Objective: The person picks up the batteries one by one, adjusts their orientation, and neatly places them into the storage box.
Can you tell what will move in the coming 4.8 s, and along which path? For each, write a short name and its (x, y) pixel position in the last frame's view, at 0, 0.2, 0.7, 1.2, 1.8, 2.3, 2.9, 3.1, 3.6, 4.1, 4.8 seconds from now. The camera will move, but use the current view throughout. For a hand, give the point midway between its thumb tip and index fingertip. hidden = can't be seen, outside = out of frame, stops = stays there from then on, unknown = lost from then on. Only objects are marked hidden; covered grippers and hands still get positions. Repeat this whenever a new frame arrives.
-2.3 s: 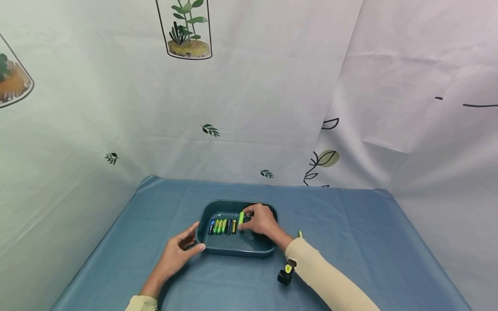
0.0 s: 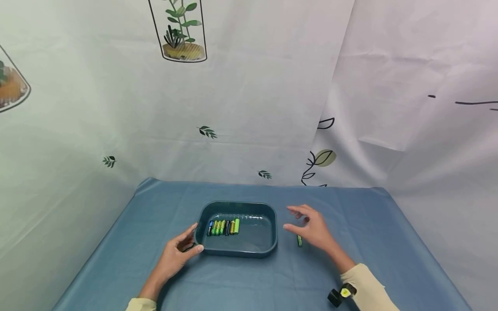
light green battery: (300, 239) (300, 239) (300, 239) (300, 239) (300, 238) (300, 235) (296, 224) (293, 219) (278, 213) (261, 211) (245, 215)
right hand: (282, 220) (292, 228) (296, 236) (295, 239) (296, 242) (295, 239) (291, 227) (289, 223) (273, 216) (256, 215) (239, 219)

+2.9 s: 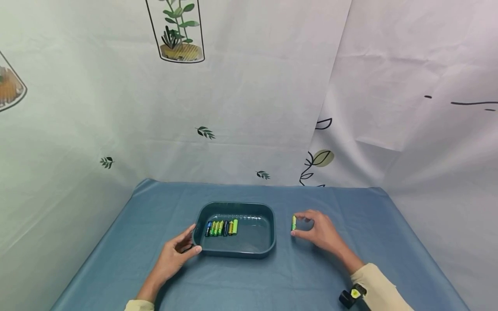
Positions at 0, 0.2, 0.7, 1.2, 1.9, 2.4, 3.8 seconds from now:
light green battery: (294, 224) (292, 219) (276, 213) (259, 212) (243, 216) (239, 216) (240, 226)
right hand: (290, 227) (287, 223) (271, 217) (254, 216) (237, 220) (233, 220) (233, 231)

